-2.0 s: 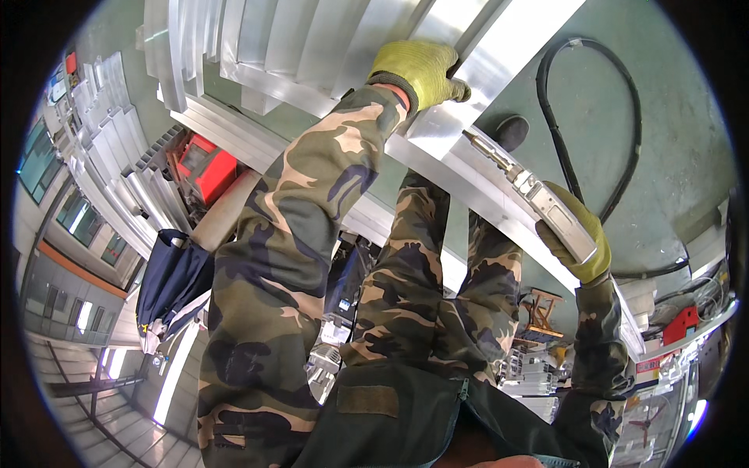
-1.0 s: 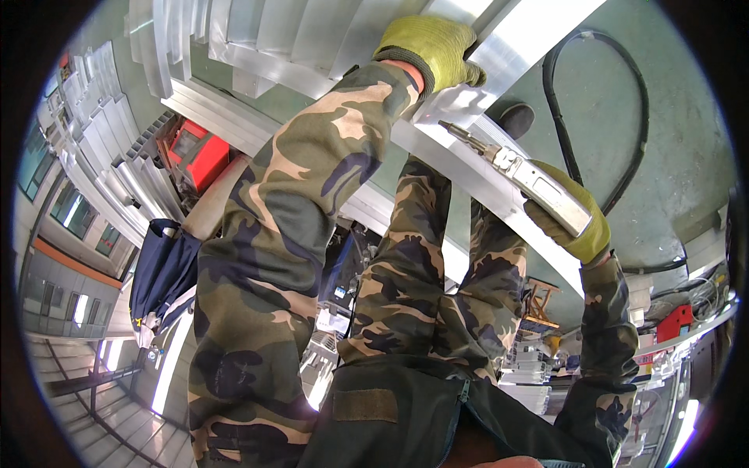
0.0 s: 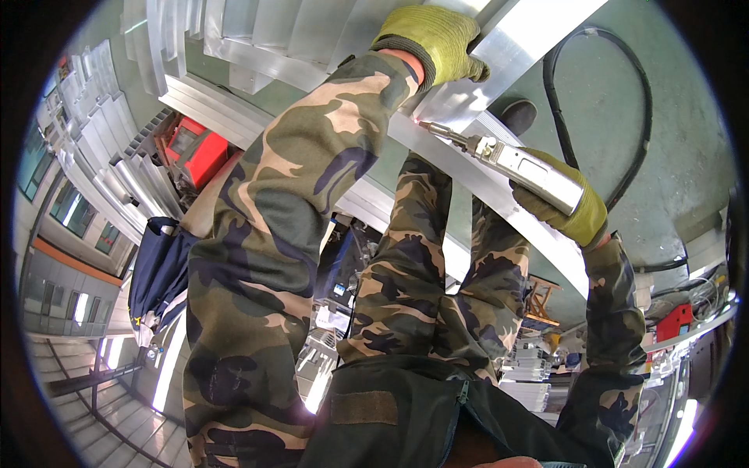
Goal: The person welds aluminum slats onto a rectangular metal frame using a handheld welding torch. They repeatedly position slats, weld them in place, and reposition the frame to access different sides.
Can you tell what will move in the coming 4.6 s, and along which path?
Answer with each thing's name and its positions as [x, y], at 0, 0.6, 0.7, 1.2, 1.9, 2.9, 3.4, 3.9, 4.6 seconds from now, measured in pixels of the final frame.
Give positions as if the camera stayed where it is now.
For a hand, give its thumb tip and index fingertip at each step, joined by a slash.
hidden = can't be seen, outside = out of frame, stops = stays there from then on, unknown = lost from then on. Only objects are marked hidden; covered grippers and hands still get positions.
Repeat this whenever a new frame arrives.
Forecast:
handheld welding torch: [521, 168] [524, 169] [525, 169] [528, 169] [528, 170] [528, 169] [534, 176] [547, 205] [497, 251]
right hand: [520, 202]/[517, 159] [521, 192]/[517, 156] [523, 195]/[520, 158] [522, 200]/[519, 157] [524, 202]/[522, 161] [523, 197]/[523, 163] [527, 202]/[526, 163] [544, 225]/[546, 187] [502, 260]/[504, 227]

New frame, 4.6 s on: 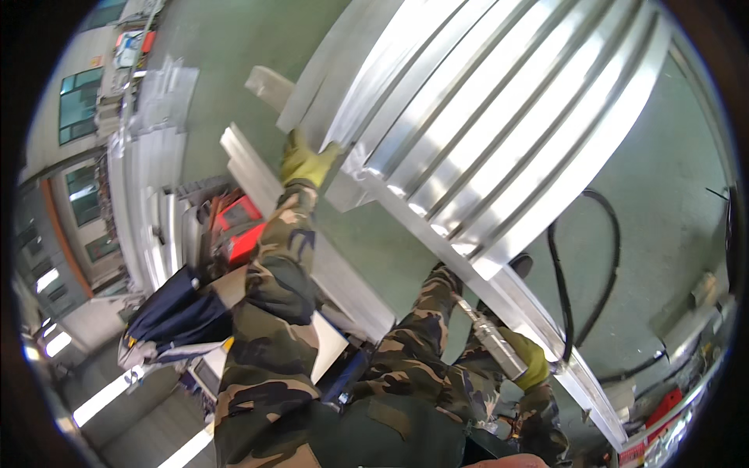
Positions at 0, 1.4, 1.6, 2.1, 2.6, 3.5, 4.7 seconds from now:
handheld welding torch: [496, 346] [572, 368] [597, 371] [610, 378] [602, 375] [603, 361] [609, 372]
long aluminum slat: [334, 64] [591, 120] [619, 148] [617, 165] [614, 165] [634, 159] hidden
left hand: [334, 145]/[295, 126] [460, 279]/[449, 264] [497, 287]/[486, 272] [520, 285]/[503, 271] [521, 280]/[503, 269] [514, 294]/[542, 327] [662, 385]/[672, 391]
right hand: [499, 352]/[501, 331] [554, 381]/[575, 351] [592, 384]/[597, 357] [599, 385]/[611, 363] [590, 384]/[605, 357] [590, 372]/[614, 346] [598, 376]/[622, 358]

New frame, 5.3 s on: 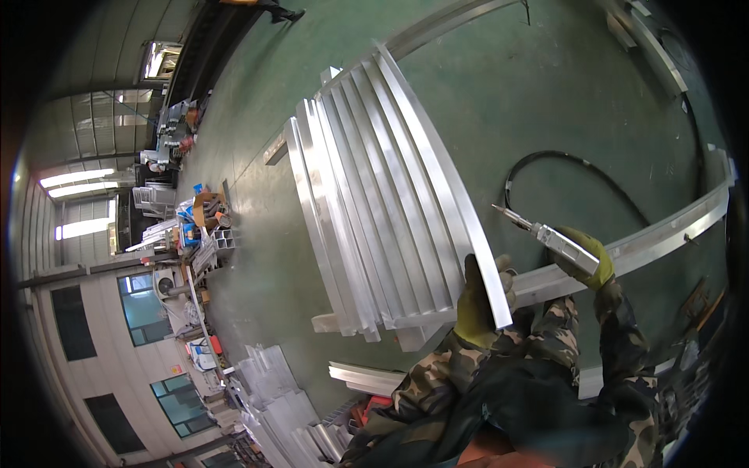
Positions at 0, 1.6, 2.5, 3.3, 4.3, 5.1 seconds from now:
handheld welding torch: [562, 246] [570, 233] [554, 243] [537, 230] [553, 231] [531, 285]
long aluminum slat: [451, 181] [462, 166] [460, 166] [478, 210] [482, 239] [486, 236]
left hand: [469, 262]/[505, 260] [503, 280]/[501, 291] [494, 286]/[487, 289] [495, 282]/[485, 283] stops
right hand: [561, 259]/[559, 230] [567, 249]/[566, 223] [552, 256]/[547, 233] [541, 248]/[536, 239] [559, 244]/[553, 233] [535, 292]/[528, 283]

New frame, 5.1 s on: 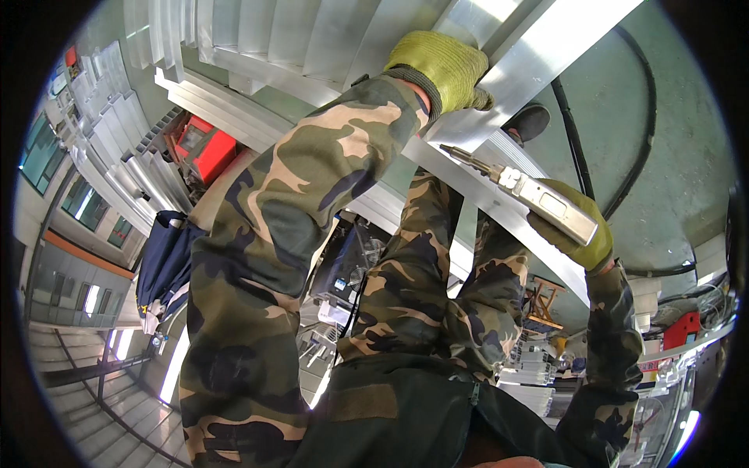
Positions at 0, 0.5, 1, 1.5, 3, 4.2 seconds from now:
handheld welding torch: [541, 199] [532, 190] [533, 187] [532, 184] [536, 194] [557, 223]
long aluminum slat: [556, 41] [554, 41] [553, 40] [555, 45] [542, 46] hidden
left hand: [484, 99]/[460, 72] [485, 98]/[460, 73] [485, 98]/[461, 72] [500, 93]/[469, 72] [481, 97]/[453, 67] [392, 76]/[394, 69]
right hand: [536, 220]/[538, 187] [531, 213]/[530, 179] [530, 212]/[530, 182] [526, 211]/[527, 174] [535, 217]/[535, 178] [557, 238]/[570, 192]

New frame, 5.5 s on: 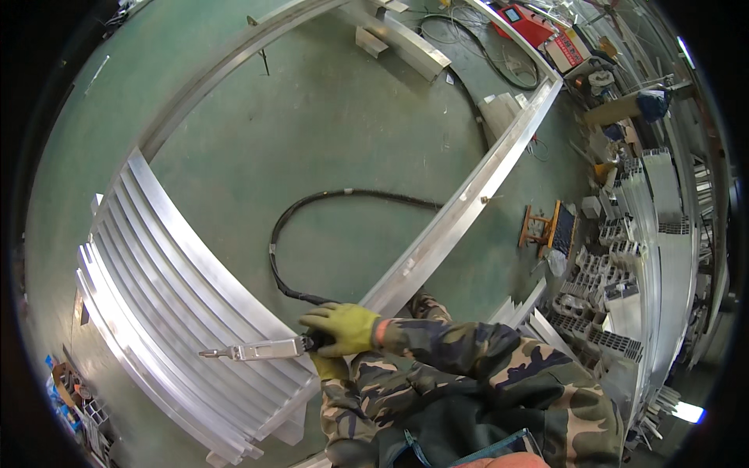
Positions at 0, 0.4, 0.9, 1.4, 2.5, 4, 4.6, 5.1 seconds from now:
handheld welding torch: [272, 349] [260, 334] [307, 280] [372, 264] [402, 278] [435, 234] hidden hidden
black welding torch cable: [345, 192] [345, 192] [345, 192] [345, 192] [417, 116] [320, 131] [333, 140] [359, 149]
left hand: [323, 333]/[317, 323] [311, 318]/[296, 314] [356, 262]/[339, 264] [398, 238]/[385, 246] [400, 269]/[382, 270] [460, 205]/[445, 200] [561, 324]/[540, 332] outside/[495, 452]
right hand: [324, 350]/[306, 319] [460, 263]/[452, 246] [524, 172]/[520, 173] [497, 119]/[495, 124] [496, 86]/[499, 84] [432, 166]/[433, 177] [423, 181]/[409, 189] [467, 142]/[448, 138]

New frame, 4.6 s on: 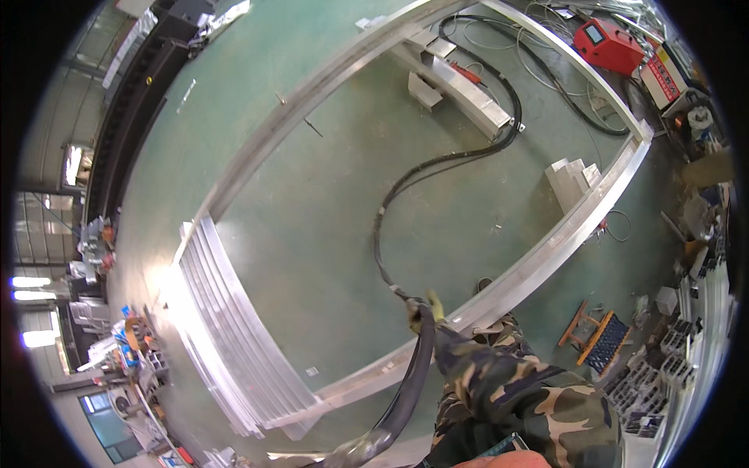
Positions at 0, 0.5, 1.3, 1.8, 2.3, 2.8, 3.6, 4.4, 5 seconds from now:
handheld welding torch: hidden hidden [300, 406] [265, 428] [269, 416] [279, 440] [236, 430] [300, 439] [277, 452]
black welding torch cable: [384, 208] [402, 226] [660, 119] [599, 234] [547, 195] [496, 212] [445, 279] [415, 259] [432, 238]
left hand: outside outside [267, 409]/[281, 407] [250, 413]/[264, 410] [270, 403]/[270, 402] [264, 411]/[268, 410] [228, 431]/[231, 425] [274, 445]/[286, 443] [274, 439]/[278, 433]
right hand: [434, 288]/[413, 299] [478, 260]/[451, 259] [662, 53]/[650, 54] [603, 221]/[602, 223] [556, 135]/[554, 141] [502, 131]/[496, 134] [457, 308]/[464, 299] [411, 359]/[417, 339] [431, 351]/[438, 342]

